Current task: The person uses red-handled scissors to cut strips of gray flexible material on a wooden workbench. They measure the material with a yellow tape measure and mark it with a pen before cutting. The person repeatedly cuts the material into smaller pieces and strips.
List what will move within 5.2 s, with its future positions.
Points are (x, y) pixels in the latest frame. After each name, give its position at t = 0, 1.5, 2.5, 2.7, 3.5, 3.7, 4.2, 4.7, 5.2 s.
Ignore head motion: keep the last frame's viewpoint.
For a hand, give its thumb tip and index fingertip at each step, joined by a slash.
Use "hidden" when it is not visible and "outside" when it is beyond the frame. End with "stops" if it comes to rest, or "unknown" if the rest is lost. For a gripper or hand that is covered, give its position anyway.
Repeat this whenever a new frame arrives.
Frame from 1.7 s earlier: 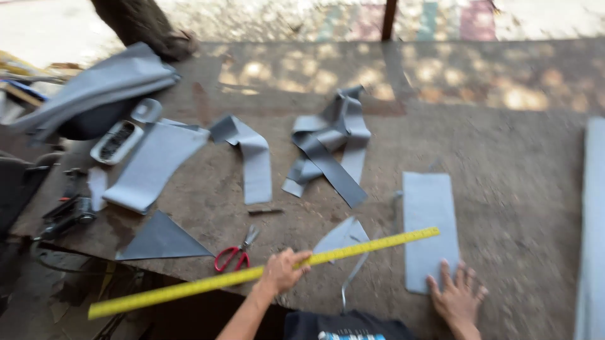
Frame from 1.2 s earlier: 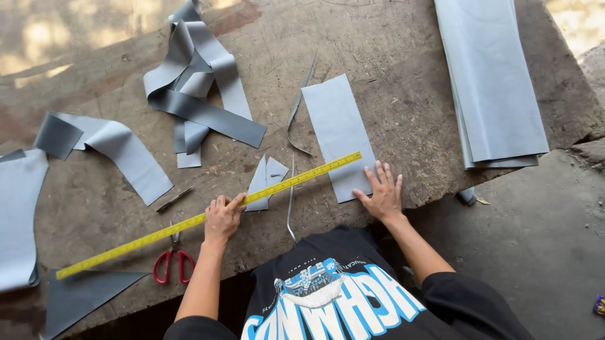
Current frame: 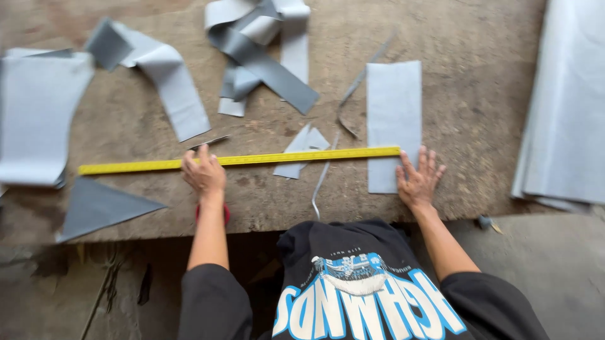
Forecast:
long yellow ruler: (241, 160) (261, 179) (275, 178) (275, 178) (285, 178) stops
dark pen: (210, 143) hidden (336, 177) (358, 205) (370, 196) (371, 197) stops
left hand: (212, 158)/(203, 146) (308, 186)/(303, 177) (341, 184)/(342, 168) (366, 189)/(376, 183) (383, 191)/(383, 190) (384, 193)/(384, 193) stops
right hand: (398, 167)/(402, 152) (407, 187)/(419, 171) (407, 187)/(415, 175) stops

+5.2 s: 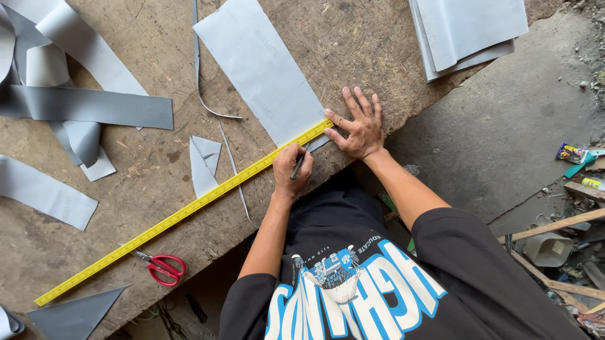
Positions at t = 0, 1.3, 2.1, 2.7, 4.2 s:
long yellow ruler: (187, 211) (181, 215) (155, 206) (121, 155) (127, 143)
dark pen: (299, 164) (268, 181) (218, 177) (186, 123) (249, 94)
left hand: (306, 153)/(306, 155) (273, 165)/(274, 161) (222, 162)/(210, 155) (195, 117)/(184, 106) (259, 84)/(259, 82)
right hand: (324, 130)/(326, 113) (324, 130)/(325, 111) (315, 107)/(319, 98) (276, 57)/(292, 28) (277, 56)/(286, 32)

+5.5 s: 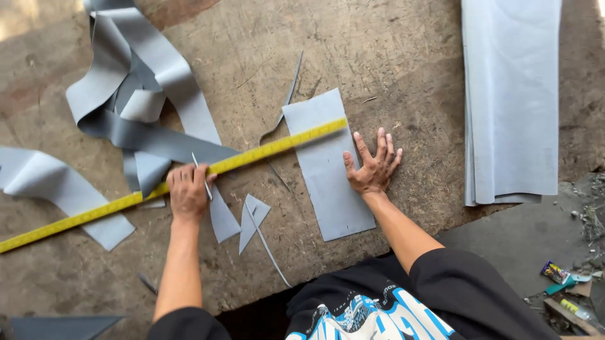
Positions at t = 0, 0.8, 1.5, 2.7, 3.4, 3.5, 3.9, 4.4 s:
long yellow ruler: (170, 186) (352, 156) (344, 193) (344, 193) (344, 198) stops
dark pen: (202, 177) (331, 165) (365, 282) (365, 287) stops
left hand: (218, 173)/(204, 166) (332, 159)/(330, 154) (363, 270)/(357, 264) stops
right hand: (344, 152)/(356, 133) (354, 167)/(357, 142) (330, 139)/(324, 111) (331, 140)/(325, 113) (331, 143)/(325, 113) stops

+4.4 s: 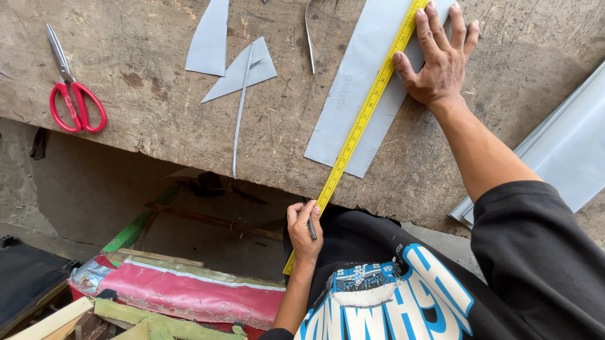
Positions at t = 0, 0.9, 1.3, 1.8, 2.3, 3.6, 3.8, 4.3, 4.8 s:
long yellow ruler: (360, 127) (375, 100) (386, 87) (393, 80) (381, 93) (306, 39) (291, 14) (289, 7) (289, 7)
dark pen: (311, 226) (349, 139) (396, 63) outside (392, 62) (242, 232) (230, 195) (200, 76) (200, 76)
light gray rectangular piece of material: (379, 79) (379, 79) (379, 79) (379, 79) (379, 79) (379, 79) (379, 79) (375, 85) (372, 107)
left hand: (315, 209)/(313, 200) (350, 133)/(350, 128) (396, 58)/(398, 55) outside (393, 55)/(393, 60) (258, 212)/(252, 205) (246, 184)/(241, 170) (173, 101)/(144, 72) (99, 103)/(68, 98)
right hand: (395, 57)/(420, 11) (395, 59)/(420, 12) (394, 62)/(418, 16) (394, 59)/(417, 15) (393, 60)/(416, 14) (412, 60)/(437, 24) (395, 122)/(426, 96) (350, 151)/(405, 127) (346, 170)/(363, 139)

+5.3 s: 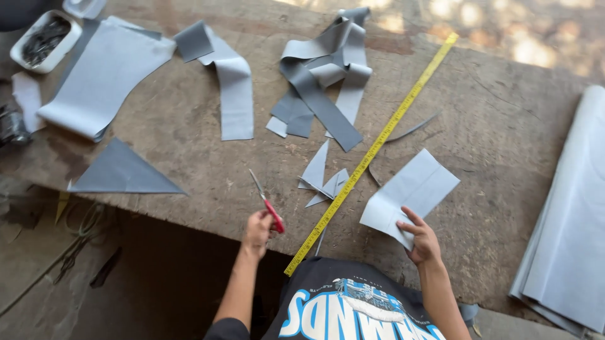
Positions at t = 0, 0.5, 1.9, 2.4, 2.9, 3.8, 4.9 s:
red-handled scissors: (269, 207) (372, 230) (381, 232) (374, 234) stops
light gray rectangular piece of material: (408, 196) (416, 166) (407, 192) (407, 192) (401, 197) (405, 199) (400, 195)
left hand: (280, 215)/(277, 213) (371, 256)/(374, 234) (379, 254)/(373, 228) (369, 252)/(366, 242) (373, 251)/(365, 246) (374, 256)/(363, 253) (374, 252)/(363, 255)
right hand: (397, 223)/(405, 208) (422, 179)/(443, 160) (407, 202)/(424, 181) (407, 205)/(424, 183) (394, 211)/(412, 187) (408, 211)/(423, 197) (403, 209)/(419, 192)

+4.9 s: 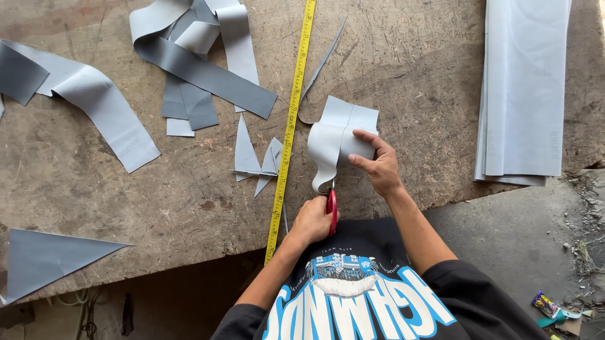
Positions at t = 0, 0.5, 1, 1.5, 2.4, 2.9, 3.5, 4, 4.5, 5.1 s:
light gray rectangular piece of material: (341, 140) (341, 146) (341, 151) (341, 148) (342, 156) (343, 152) (347, 149) (342, 152) (339, 154) (350, 151)
right hand: (347, 158)/(357, 130) (346, 174)/(354, 137) (351, 156)/(359, 134) (349, 165)/(359, 129) (347, 165)/(357, 133) (346, 172)/(357, 133) (349, 166)/(356, 139) (342, 178)/(349, 144) (339, 185)/(345, 149) (365, 158)/(370, 119)

